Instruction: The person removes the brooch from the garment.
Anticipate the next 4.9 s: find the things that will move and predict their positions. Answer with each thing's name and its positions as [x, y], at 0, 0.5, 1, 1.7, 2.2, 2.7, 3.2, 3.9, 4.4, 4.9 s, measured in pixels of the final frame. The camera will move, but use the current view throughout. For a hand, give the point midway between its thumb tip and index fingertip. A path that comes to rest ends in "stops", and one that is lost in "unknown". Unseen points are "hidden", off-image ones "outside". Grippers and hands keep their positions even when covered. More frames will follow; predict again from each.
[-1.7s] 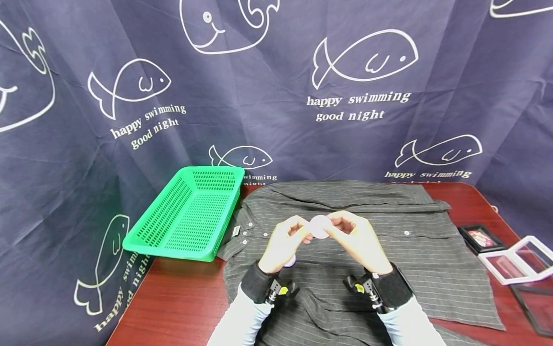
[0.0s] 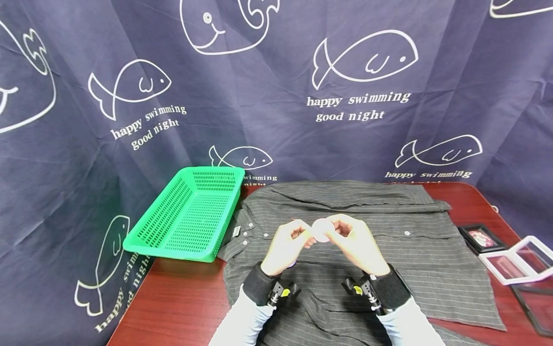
red round badge with yellow star and white back: [322, 230] [323, 230] [323, 230] [322, 230] [316, 227] [312, 225] [311, 224] [309, 225] [309, 224] [315, 222]
left hand: [320, 235] [321, 235] [321, 235] [319, 234] [313, 231] [308, 229] stops

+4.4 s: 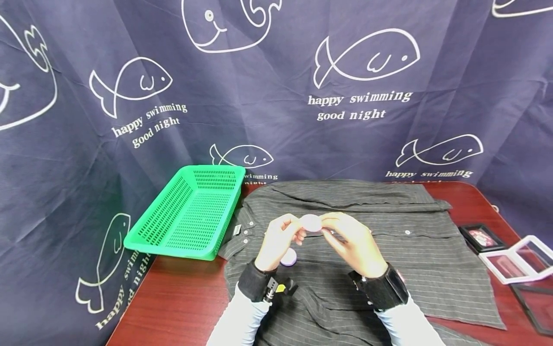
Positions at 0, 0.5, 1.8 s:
red round badge with yellow star and white back: [310, 223] [316, 221] [387, 214]
left hand: [309, 227] [310, 228] [288, 249]
right hand: [326, 229] [333, 225] [404, 222]

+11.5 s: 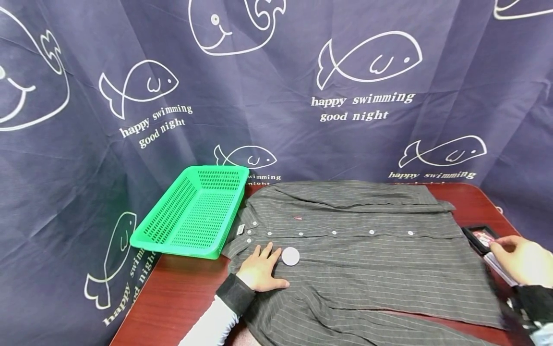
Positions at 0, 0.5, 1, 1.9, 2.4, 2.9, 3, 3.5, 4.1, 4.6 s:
right hand: [505, 244] [443, 221] [375, 220] [319, 239] [307, 252] [305, 258] stops

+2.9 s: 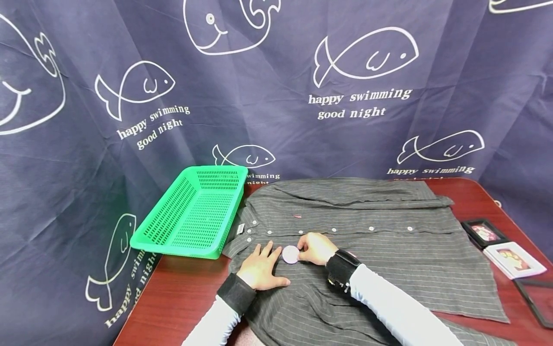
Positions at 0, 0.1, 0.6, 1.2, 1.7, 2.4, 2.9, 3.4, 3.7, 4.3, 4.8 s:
purple round badge: [291, 255] [291, 255] [290, 255] [290, 256] [290, 255] [288, 260] [290, 266] [290, 268] [290, 269] [292, 272] [293, 272]
right hand: [305, 256] [305, 256] [304, 255] [302, 254] [301, 254] [301, 263] [303, 271] [302, 274] stops

